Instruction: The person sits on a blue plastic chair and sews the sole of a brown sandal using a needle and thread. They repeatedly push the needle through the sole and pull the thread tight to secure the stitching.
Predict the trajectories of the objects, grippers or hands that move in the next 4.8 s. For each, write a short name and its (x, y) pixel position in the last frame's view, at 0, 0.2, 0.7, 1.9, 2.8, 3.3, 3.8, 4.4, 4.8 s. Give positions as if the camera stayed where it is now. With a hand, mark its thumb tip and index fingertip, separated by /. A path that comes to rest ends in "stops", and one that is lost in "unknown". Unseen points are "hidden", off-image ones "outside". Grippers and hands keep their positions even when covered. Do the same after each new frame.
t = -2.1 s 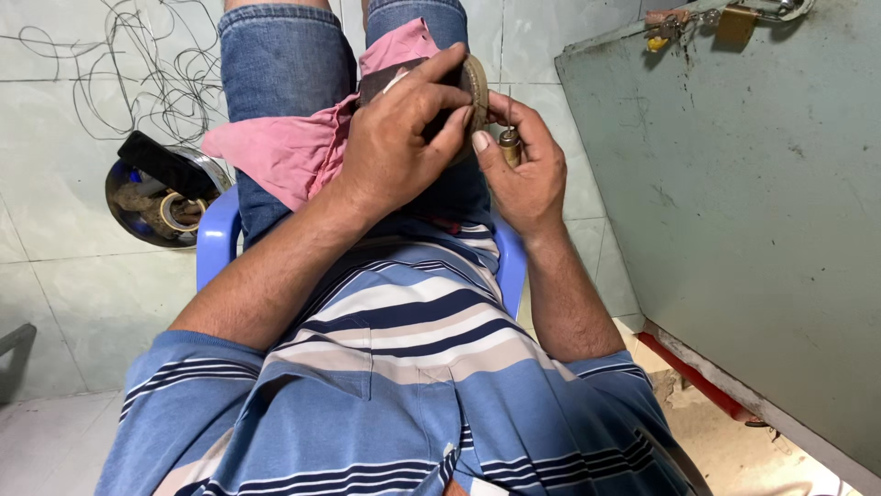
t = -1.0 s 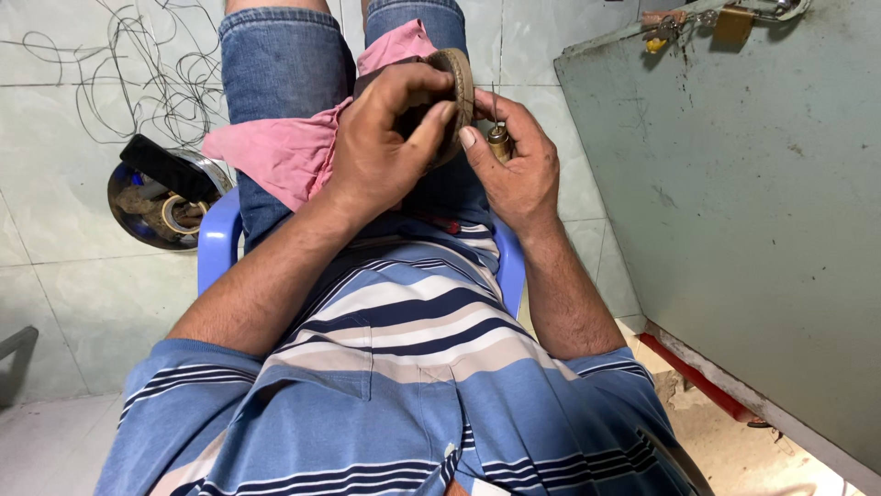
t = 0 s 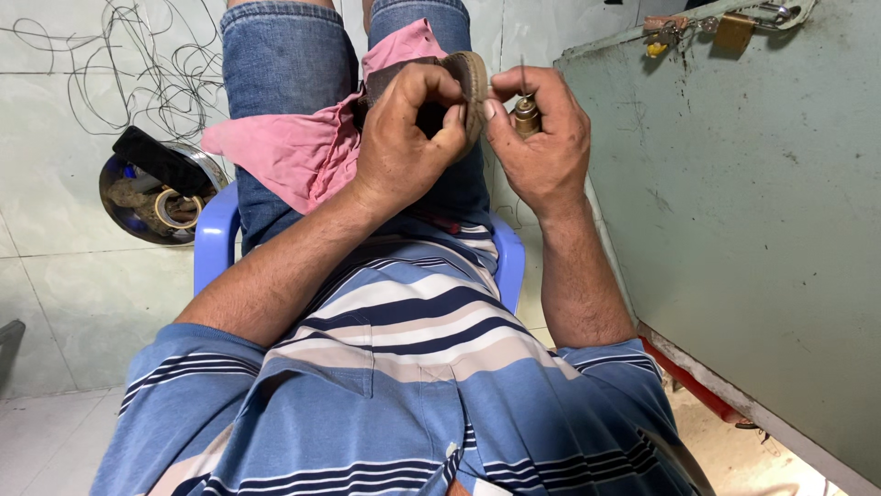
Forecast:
wooden-handled sewing awl: (526, 113) (533, 112) (562, 124) (529, 125) (534, 133) (536, 135) (542, 137) (624, 100) (535, 94)
dark sewing thread: hidden (499, 109) (513, 108) (489, 114) (479, 98) (474, 99) (491, 108) (520, 86) (461, 106)
left hand: (454, 110)/(451, 98) (480, 140)/(463, 80) (486, 141)/(470, 77) (477, 147)/(450, 61) (484, 128)/(467, 48) (481, 127)/(466, 49) (477, 123)/(464, 49) (478, 127)/(464, 52) (484, 130)/(467, 54)
right hand: (495, 104)/(502, 83) (508, 111)/(515, 88) (539, 114)/(547, 100) (505, 122)/(508, 131) (538, 75)/(538, 86) (542, 84)/(543, 95) (552, 86)/(551, 95) (614, 72)/(630, 53) (499, 83)/(513, 58)

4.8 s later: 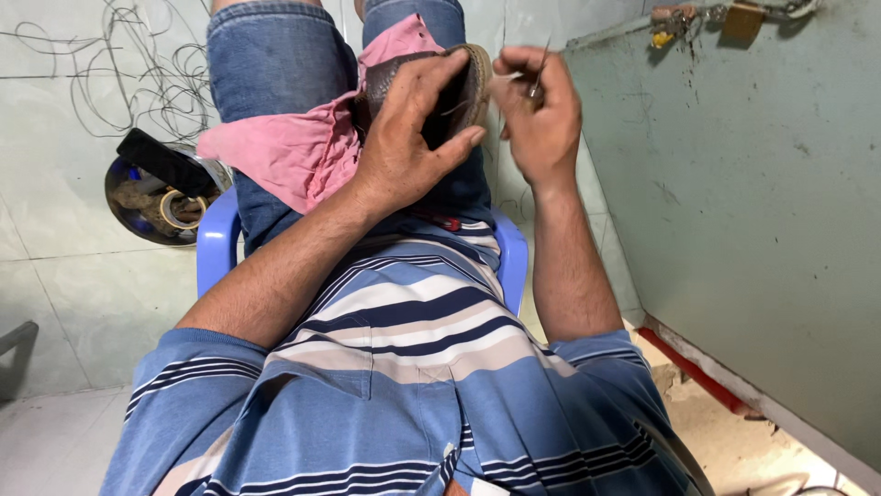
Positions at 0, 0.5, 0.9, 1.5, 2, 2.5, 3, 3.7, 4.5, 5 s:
wooden-handled sewing awl: (533, 92) (514, 148) (510, 146) (559, 142) (548, 136) (521, 126) (560, 125) (529, 145) (544, 125) (531, 140)
dark sewing thread: (457, 106) (452, 107) (458, 101) (505, 105) (490, 95) (463, 99) (500, 115) (476, 112) (448, 108) (445, 112)
left hand: (481, 130)/(461, 54) (479, 127)/(459, 51) (477, 125)/(458, 51) (475, 127)/(453, 51) (449, 109)/(454, 96) (419, 84)/(421, 86) (486, 184)/(481, 176) (470, 139)/(464, 107) (477, 144)/(456, 73) (478, 142)/(464, 75)
right hand: (495, 82)/(509, 55) (488, 144)/(498, 119) (483, 140)/(492, 115) (529, 133)/(544, 118) (519, 122)/(523, 100) (487, 115)/(493, 113) (522, 109)/(532, 129) (493, 134)/(495, 105) (518, 102)/(526, 101) (515, 98)/(524, 100)

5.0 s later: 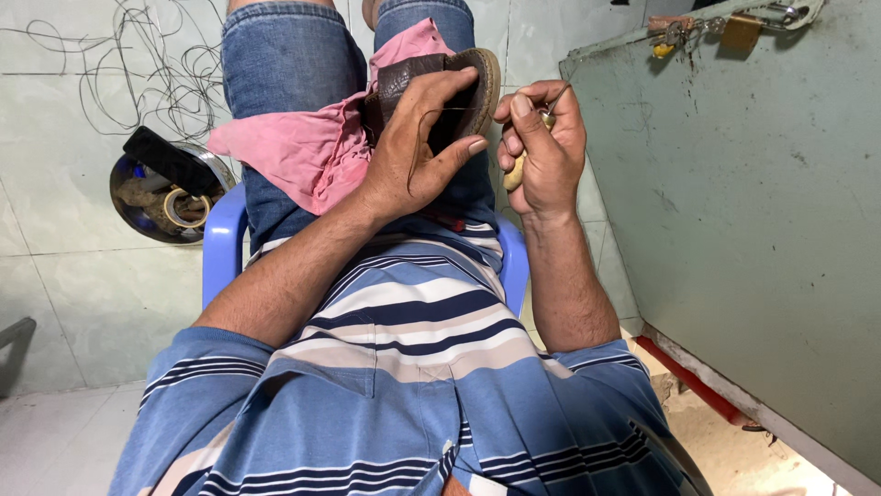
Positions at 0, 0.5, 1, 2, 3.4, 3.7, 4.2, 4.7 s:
wooden-handled sewing awl: (534, 139) (541, 126) (544, 134) (527, 108) (647, 157) (530, 133) (520, 130) (527, 138)
dark sewing thread: (452, 110) (458, 102) (462, 106) (461, 104) (450, 110) (454, 108) (460, 105) (504, 124)
left hand: (483, 140)/(471, 74) (476, 132)/(462, 68) (482, 132)/(472, 71) (480, 132)/(466, 70) (474, 133)/(460, 74) (449, 117)/(458, 118) (408, 71)/(421, 98) (477, 183)/(479, 180)
right hand: (519, 98)/(528, 101) (526, 95)/(534, 95) (533, 91)/(545, 93) (487, 95)/(502, 82) (696, 126)/(707, 80) (494, 125)/(509, 77) (495, 127)/(499, 119) (522, 115)/(527, 130)

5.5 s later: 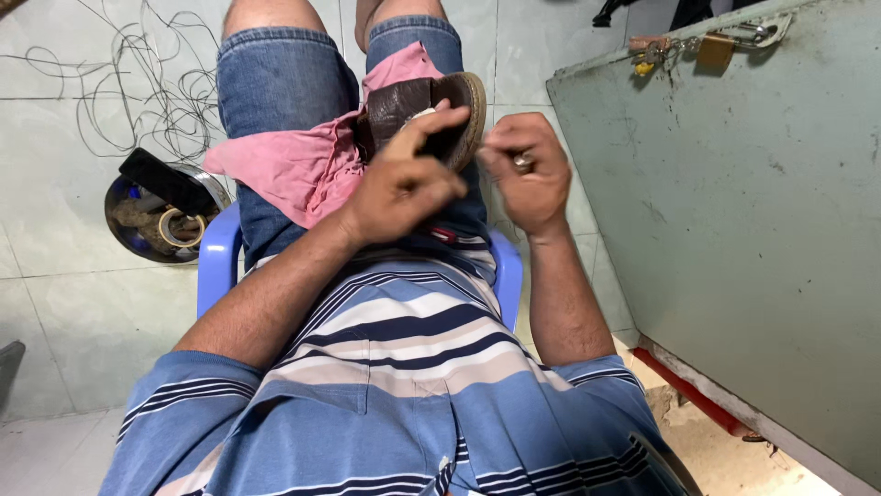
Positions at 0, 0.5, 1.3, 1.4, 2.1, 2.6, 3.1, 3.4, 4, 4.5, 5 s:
brown sandal: (421, 113) (419, 95) (411, 90) (410, 91) (409, 89) (427, 93) (419, 95) (419, 96) (417, 98) (426, 101) (399, 99)
wooden-handled sewing awl: (523, 163) (510, 141) (515, 133) (523, 134) (576, 107) (495, 118) (490, 164) (485, 161) (646, 152) (488, 134) (523, 134)
dark sewing thread: hidden hidden (474, 98) (477, 98) (500, 84) (438, 111) (428, 117) (429, 116) (490, 108) (439, 112) (431, 151)
left hand: (447, 184)/(457, 187) (458, 131)/(437, 65) (455, 133)/(445, 76) (453, 132)/(443, 77) (445, 150)/(427, 99) (421, 114)/(428, 110) (445, 139)/(429, 101) (443, 140)/(429, 99) (438, 137)/(430, 105) (414, 114)/(398, 132) (437, 174)/(436, 170)
right hand: (487, 145)/(492, 140) (527, 91)/(515, 86) (525, 61)/(514, 63) (530, 60)/(523, 59) (613, 62)/(633, 26) (445, 113)/(472, 77) (475, 156)/(476, 124) (466, 152)/(468, 126) (712, 141)/(674, 119) (456, 129)/(462, 112) (488, 131)/(491, 136)

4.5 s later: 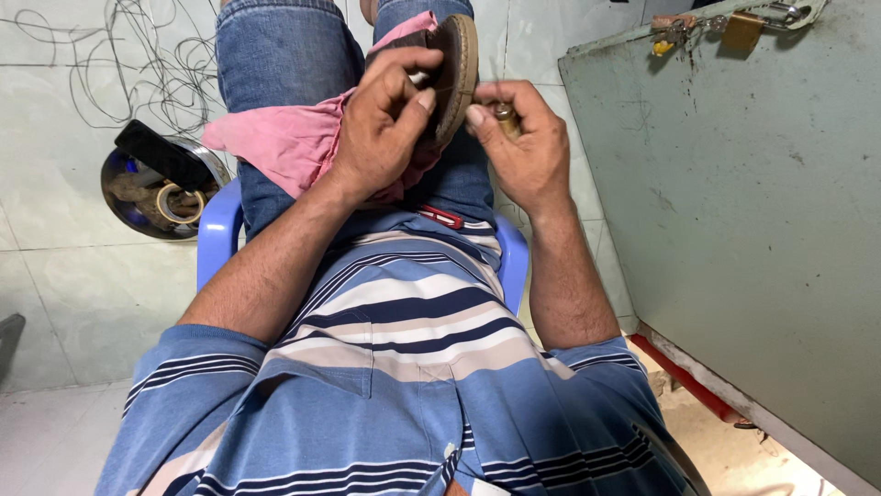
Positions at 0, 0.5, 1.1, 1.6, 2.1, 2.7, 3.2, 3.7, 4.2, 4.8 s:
brown sandal: (440, 80) (413, 77) (405, 92) (411, 78) (408, 73) (419, 84) (435, 71) (439, 72) (447, 72) (449, 68)
wooden-handled sewing awl: (505, 117) (541, 119) (562, 178) (484, 147) (494, 137) (538, 116) (535, 122) (547, 128) (555, 110) (540, 102)
dark sewing thread: (454, 92) (444, 135) (432, 182) (438, 156) (446, 126) (435, 105) (484, 89) (465, 89) (473, 85) (468, 83)
left hand: (427, 94)/(410, 113) (450, 159)/(449, 155) (433, 220)/(400, 228) (415, 127)/(407, 132) (452, 143)/(446, 141) (459, 158)/(428, 39) (472, 119)/(463, 32) stops
right hand: (472, 111)/(478, 93) (505, 114)/(508, 120) (538, 187)/(516, 162) (446, 137)/(451, 104) (451, 128)/(453, 116) (525, 89)/(528, 89) (539, 73)/(542, 73) (514, 107)/(520, 105) (498, 94)/(551, 54) (530, 98)/(546, 42)

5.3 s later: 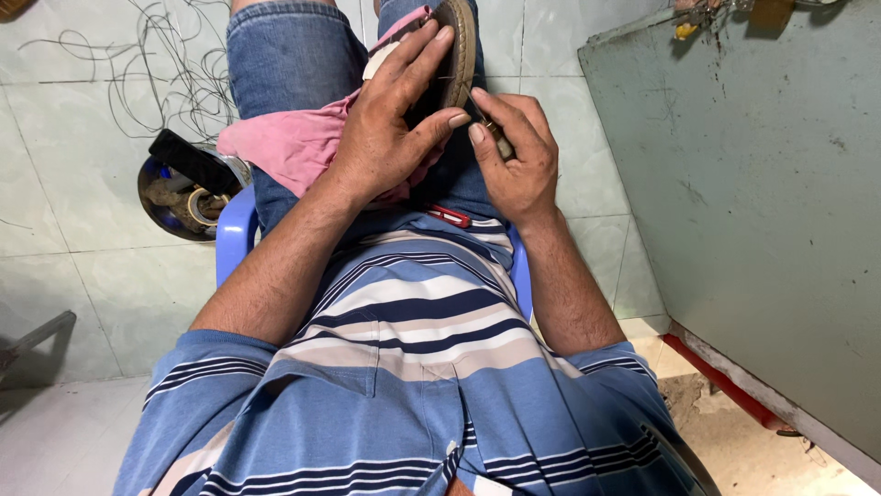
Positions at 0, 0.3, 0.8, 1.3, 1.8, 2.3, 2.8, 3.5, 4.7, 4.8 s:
brown sandal: (435, 66) (431, 66) (427, 68) (422, 76) (417, 82) (392, 86) (392, 86) (397, 72) (414, 66) (421, 67)
wooden-handled sewing awl: (497, 136) (495, 131) (664, 119) (508, 112) (518, 110) (500, 122) (482, 134) (490, 138) (515, 119) (520, 119)
dark sewing thread: (452, 79) (452, 80) (486, 87) (452, 96) (448, 96) hidden hidden (445, 127) (465, 107) (453, 90)
left hand: (464, 115)/(446, 34) (462, 115)/(444, 34) (460, 118)/(440, 41) (432, 113)/(407, 123) (397, 98)/(375, 120) (434, 242)/(431, 208) (424, 140)/(406, 109) (429, 136)/(423, 125) (454, 119)/(451, 41) (454, 120)/(437, 19)
right hand: (479, 127)/(479, 92) (477, 121)/(478, 90) (730, 93)/(693, 73) (472, 106)/(478, 96) (483, 103)/(487, 100) (373, 228)/(363, 213) (454, 130)/(464, 122) (465, 126)/(467, 117) (487, 112)/(472, 115) (492, 112)/(479, 113)

